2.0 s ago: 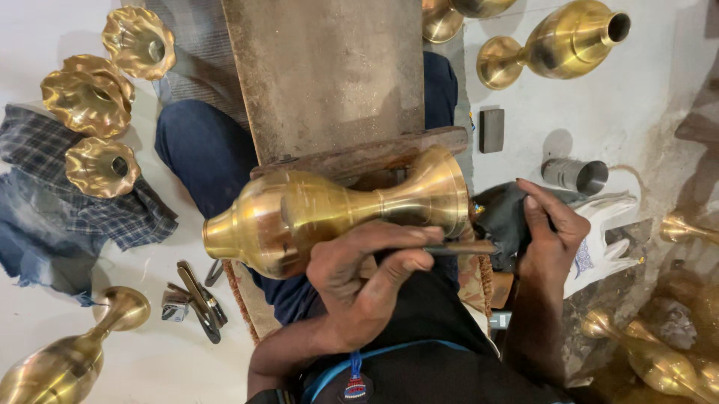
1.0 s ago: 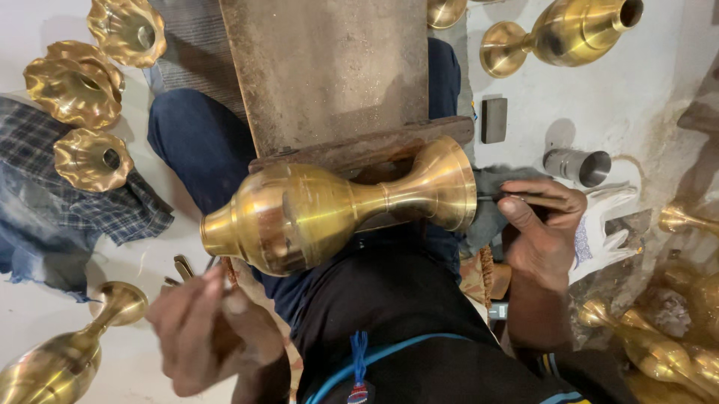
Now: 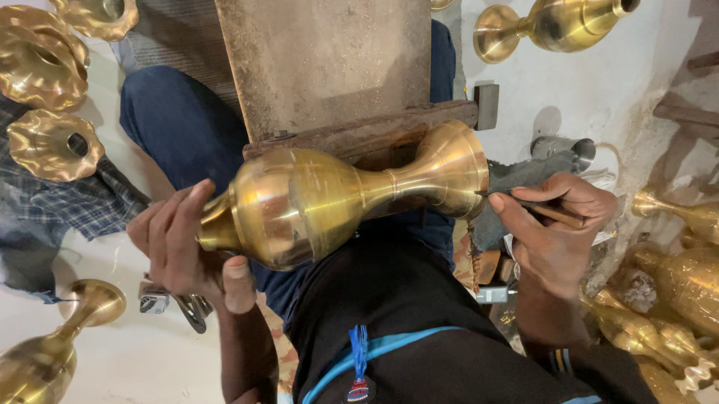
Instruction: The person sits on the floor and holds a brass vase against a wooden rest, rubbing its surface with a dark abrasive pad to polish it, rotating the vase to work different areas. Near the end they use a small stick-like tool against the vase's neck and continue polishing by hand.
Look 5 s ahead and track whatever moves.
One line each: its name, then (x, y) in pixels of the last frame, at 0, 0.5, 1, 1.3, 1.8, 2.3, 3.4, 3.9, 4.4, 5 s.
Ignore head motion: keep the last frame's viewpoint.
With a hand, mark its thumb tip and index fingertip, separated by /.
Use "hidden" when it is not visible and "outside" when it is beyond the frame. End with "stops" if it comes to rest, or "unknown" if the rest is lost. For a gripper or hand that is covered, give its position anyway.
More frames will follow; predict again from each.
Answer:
brass vase with flared foot: (337, 198) (339, 199) (340, 199) (341, 198) (342, 197) (342, 198) hidden hidden (348, 203) (371, 206)
thin metal scraping tool: (536, 208) (534, 219) (536, 222) (536, 222) (586, 203) (548, 226) hidden (462, 153) stops
dark gray abrasive sheet: (517, 191) (521, 188) (523, 187) (523, 187) (540, 169) (527, 196) (466, 129) (471, 135) stops
left hand: (227, 259)/(204, 188) (196, 227)/(215, 179) (195, 205)/(219, 183) (196, 227)/(216, 181) (190, 205)/(225, 182) (193, 242)/(215, 186) unknown
right hand: (498, 198)/(516, 206) (496, 199)/(518, 219) (497, 202)/(522, 220) (499, 200)/(521, 217) (533, 180)/(557, 196) (512, 204)/(532, 221) (486, 118)/(504, 108) (481, 258)/(506, 246) (498, 310)/(519, 313) (492, 352)/(496, 362)

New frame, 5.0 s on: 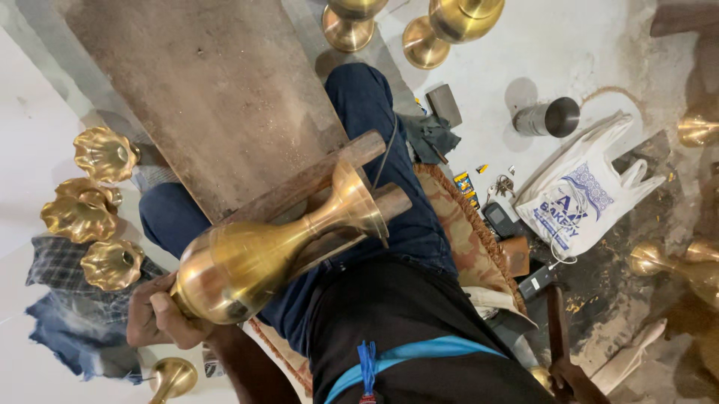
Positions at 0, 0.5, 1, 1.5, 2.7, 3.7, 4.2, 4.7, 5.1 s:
brass vase with flared foot: (272, 251) (280, 248) (279, 248) (282, 246) stops
thick wooden stick: (558, 337) (541, 266) (461, 201) (476, 209) (466, 211) (487, 200) (491, 151) (496, 122) (475, 139)
left hand: (203, 278)/(155, 301) (166, 302)/(182, 271) (171, 304)/(180, 262) (171, 302)/(183, 263) (169, 294)/(185, 260) (165, 281)/(199, 264) (162, 282)/(199, 261) stops
right hand: (547, 345)/(556, 355) (492, 294)/(491, 283) (465, 218)/(477, 206) (478, 222)/(486, 209) (452, 212)/(464, 211) (489, 221)/(493, 208) (518, 186)/(511, 161) (515, 159)/(511, 134) (527, 158)/(516, 138)

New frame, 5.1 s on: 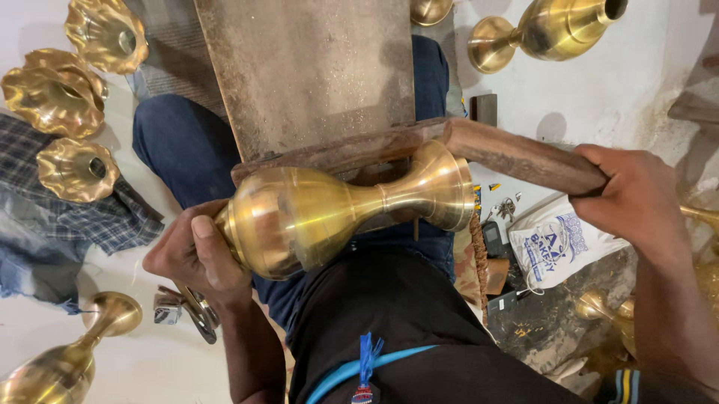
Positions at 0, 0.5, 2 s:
thick wooden stick: (532, 162) (532, 174) (562, 246)
left hand: (197, 216)/(223, 197) (198, 219)/(222, 197) (199, 234)/(221, 202)
right hand: (578, 196)/(575, 174) (579, 208)/(573, 177) (523, 231)/(542, 223)

